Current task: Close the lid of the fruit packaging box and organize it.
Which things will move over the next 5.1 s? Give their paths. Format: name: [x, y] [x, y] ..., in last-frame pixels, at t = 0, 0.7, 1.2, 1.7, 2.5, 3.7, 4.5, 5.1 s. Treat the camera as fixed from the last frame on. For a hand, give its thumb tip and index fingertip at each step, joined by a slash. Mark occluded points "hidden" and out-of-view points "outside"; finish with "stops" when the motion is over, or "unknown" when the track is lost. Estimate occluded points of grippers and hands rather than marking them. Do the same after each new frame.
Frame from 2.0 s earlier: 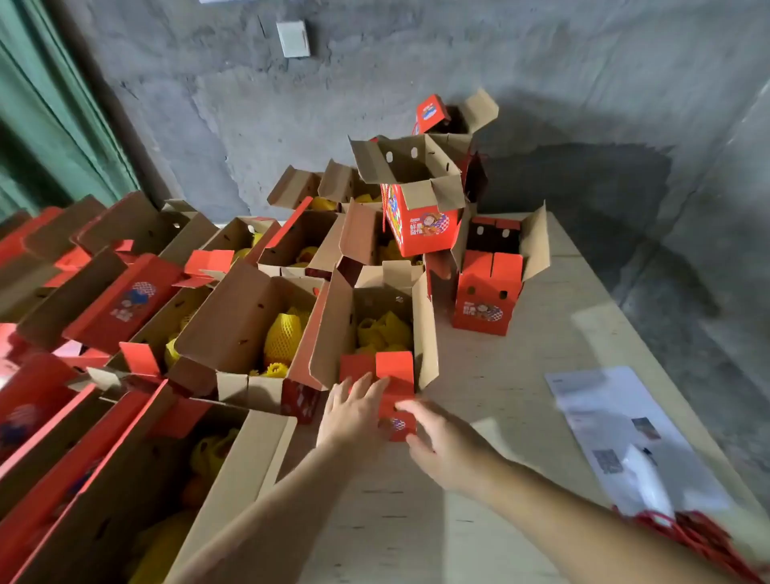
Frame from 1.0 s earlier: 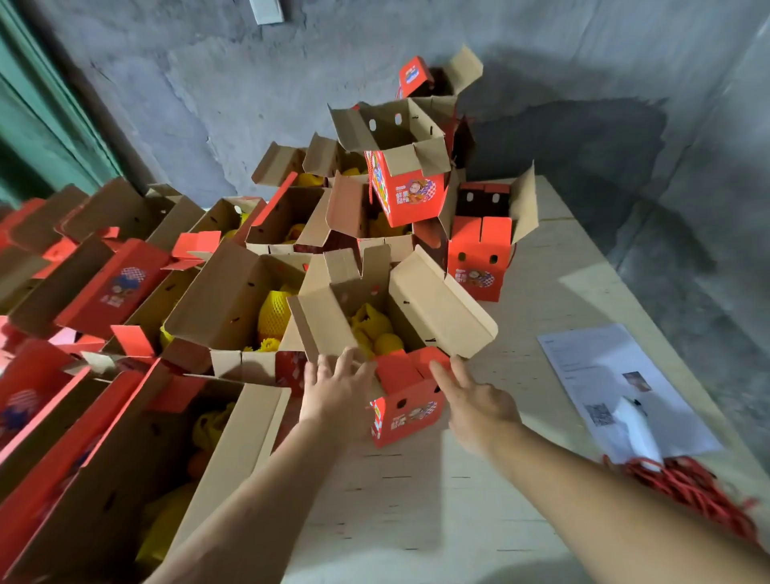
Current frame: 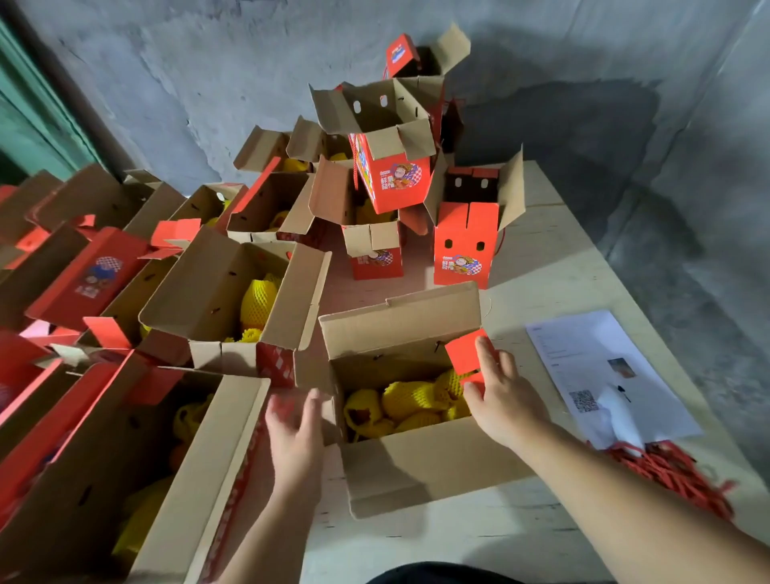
red cardboard fruit box: [411, 400] [414, 411] [419, 409] [416, 402] [420, 411] [425, 406] [420, 414] [417, 417]
left hand: [316, 390]/[283, 388] [352, 389]/[354, 382] [344, 382]/[337, 369] [367, 404]/[360, 373] [378, 420]/[341, 404] [401, 400]/[377, 370] [402, 460]/[378, 389] [402, 463]/[378, 376]
right hand: [468, 380]/[484, 335] [475, 394]/[485, 355] [550, 496]/[508, 409] [467, 397]/[476, 363] [437, 384]/[441, 337] [435, 384]/[443, 329] [438, 383]/[448, 352] [434, 387]/[451, 349]

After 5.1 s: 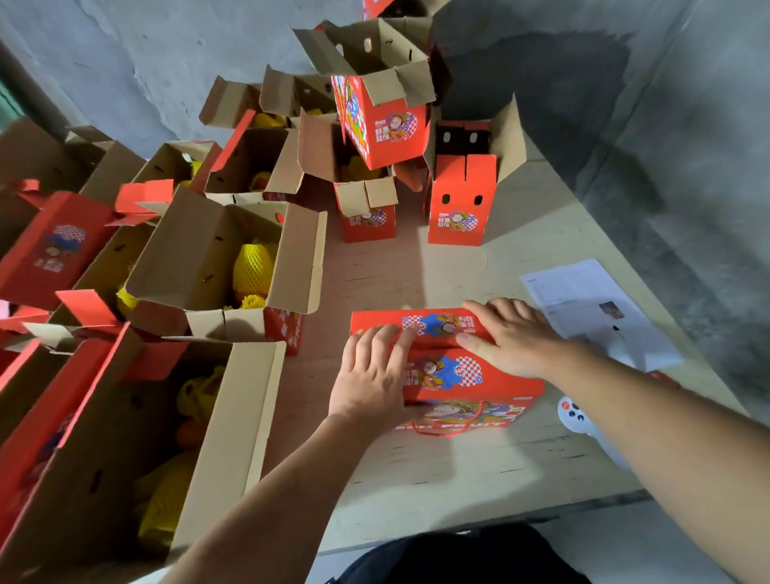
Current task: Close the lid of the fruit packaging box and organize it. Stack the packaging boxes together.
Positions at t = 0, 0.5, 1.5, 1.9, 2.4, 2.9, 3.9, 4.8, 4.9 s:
red cardboard fruit box: [443, 367] [437, 368] [417, 347] [436, 372] [437, 391] [446, 362] [436, 356] [489, 261] [492, 257]
left hand: [434, 411]/[401, 330] [445, 405]/[407, 321] [404, 361]/[383, 352] [378, 338]/[384, 361] [445, 307]/[453, 297] [397, 308]/[392, 291] [363, 372]/[360, 365] [439, 261]/[430, 277] [456, 238]/[427, 232]
right hand: [462, 335]/[467, 300] [461, 358]/[467, 312] [412, 366]/[458, 305] [461, 332]/[493, 336] [432, 315]/[417, 318] [451, 209]/[453, 238] [492, 345]/[526, 324] [548, 246]/[538, 237] [551, 242]/[543, 243]

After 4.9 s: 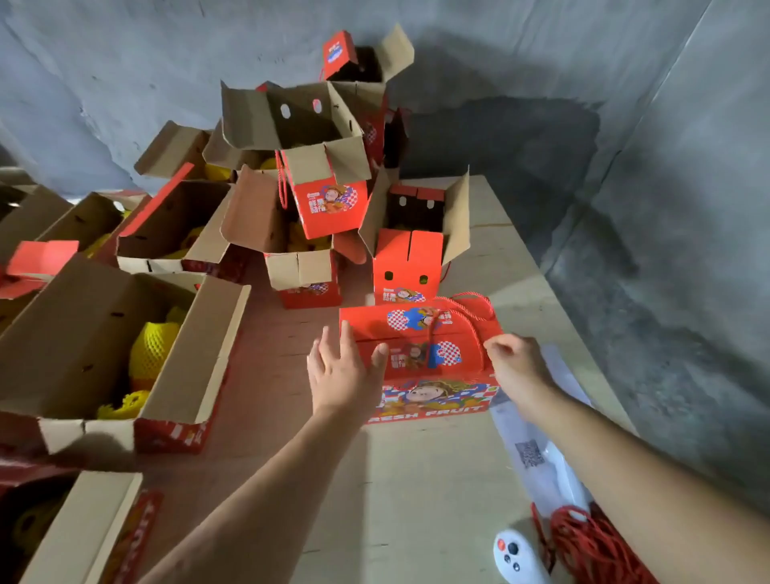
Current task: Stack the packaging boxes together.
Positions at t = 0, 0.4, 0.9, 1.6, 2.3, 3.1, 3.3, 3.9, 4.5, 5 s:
red cardboard fruit box: [413, 244] [413, 240] [424, 244] [448, 241] [520, 178] [329, 534] [337, 531] [332, 522] [325, 534] [326, 537]
left hand: [376, 342]/[351, 326] [427, 329]/[415, 297] [421, 331]/[409, 298] [422, 330]/[408, 298] [400, 291]/[394, 272] outside/[232, 537] [202, 564]/[209, 507] [204, 477]/[218, 452] [232, 503]/[228, 481] [223, 504]/[221, 470]
right hand: [490, 348]/[480, 350] [424, 289]/[418, 258] [464, 264]/[448, 243] [464, 255]/[475, 267] [627, 188]/[636, 171] [406, 524]/[395, 488] [395, 555]/[396, 493] [427, 507]/[428, 465] [394, 510]/[404, 482] [418, 505]/[414, 460]

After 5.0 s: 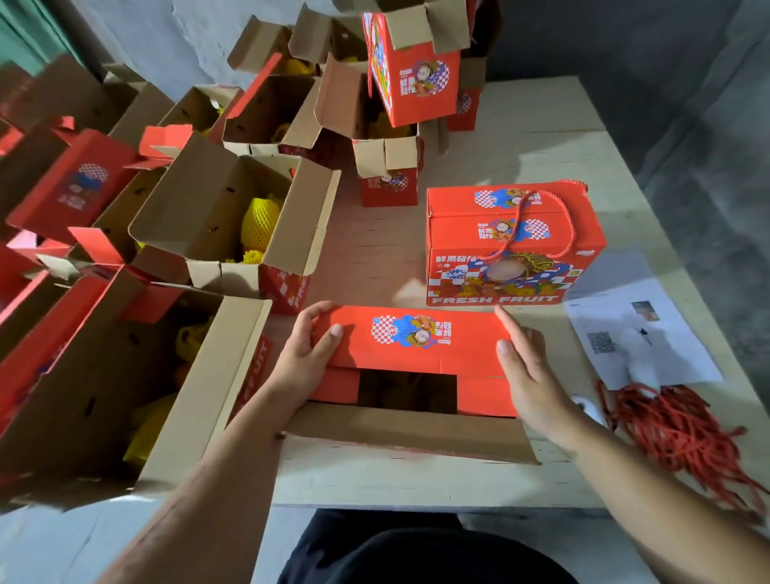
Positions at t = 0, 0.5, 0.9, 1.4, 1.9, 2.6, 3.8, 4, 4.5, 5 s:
red cardboard fruit box: [409, 377] [407, 374] [411, 374] [410, 373] [410, 373] [411, 377] [411, 372] [424, 358] [430, 370] [475, 378]
left hand: [337, 322]/[331, 302] [320, 326]/[336, 311] [398, 423]/[380, 352] [411, 422]/[370, 354] [417, 414]/[384, 328] [403, 391]/[384, 317] [380, 322]/[354, 314] [401, 351]/[357, 310] [428, 363]/[367, 312] [416, 389]/[432, 292]
right hand: [500, 344]/[498, 310] [463, 387]/[463, 348] [437, 433]/[457, 363] [428, 426]/[447, 327] [412, 419]/[439, 321] [437, 361]/[444, 307] [428, 421]/[428, 348] [517, 334]/[529, 293] [422, 380]/[464, 322] [470, 340]/[475, 330]

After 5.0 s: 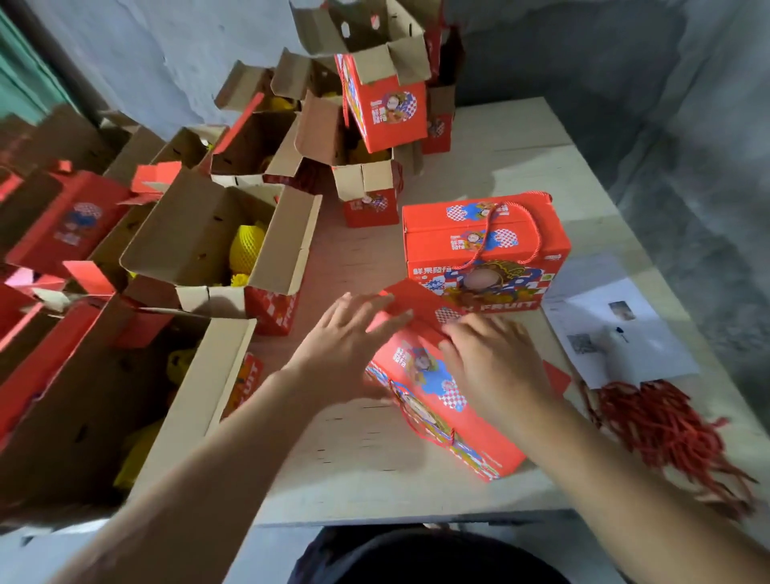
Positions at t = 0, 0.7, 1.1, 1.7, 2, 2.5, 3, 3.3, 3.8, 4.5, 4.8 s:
red cardboard fruit box: [451, 379] [437, 383] [438, 386] [437, 389] [440, 391] [444, 391] [441, 381] [439, 389] [441, 387] [444, 389] [438, 393]
left hand: [396, 394]/[406, 301] [411, 430]/[375, 358] [412, 439]/[377, 368] [414, 433]/[387, 352] [414, 433]/[389, 361] [404, 424]/[364, 371] [409, 426]/[383, 361] [406, 417]/[389, 369] [402, 365]/[390, 322] [411, 360]/[378, 319] [433, 430]/[413, 373]
right hand: [442, 342]/[450, 335] [418, 430]/[430, 351] [422, 439]/[450, 356] [428, 432]/[450, 333] [466, 360]/[462, 313] [482, 381]/[448, 317] [470, 306]/[467, 286] [457, 388]/[462, 314] [460, 365]/[455, 316] [452, 374]/[449, 309] [451, 379]/[451, 309]

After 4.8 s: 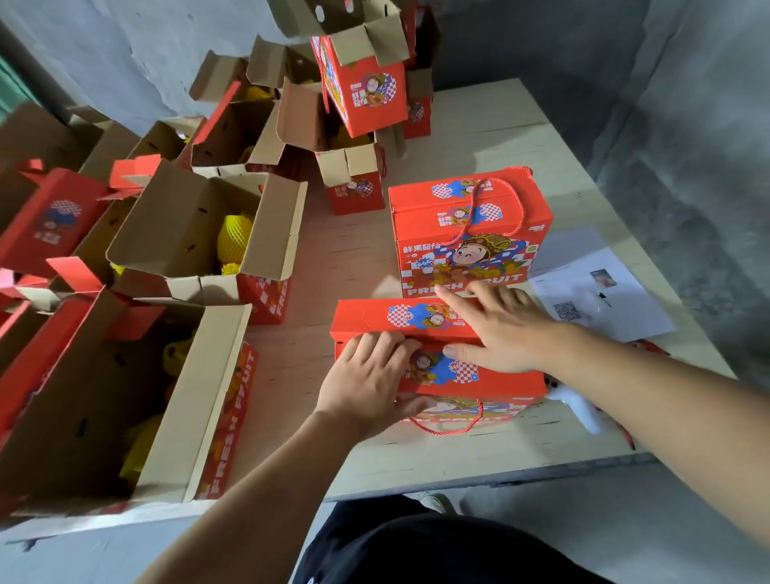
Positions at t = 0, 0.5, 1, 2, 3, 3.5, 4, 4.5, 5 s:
red cardboard fruit box: [436, 361] [434, 361] [435, 358] [397, 366] [399, 365] [378, 363] [388, 363] [389, 355] [392, 350]
left hand: [433, 395]/[410, 345] [428, 408]/[405, 338] [432, 405]/[397, 323] [341, 327]/[345, 353] [381, 328]/[336, 299] [346, 364]/[304, 320] [299, 358]/[231, 353] [347, 274]/[357, 267] [340, 271]/[330, 283]
right hand: [447, 346]/[443, 280] [454, 325]/[447, 286] [449, 333]/[441, 282] [398, 352]/[403, 348] [388, 305]/[387, 268] [378, 379]/[390, 314] [474, 323]/[473, 256] [446, 330]/[442, 298] [425, 392]/[434, 363]

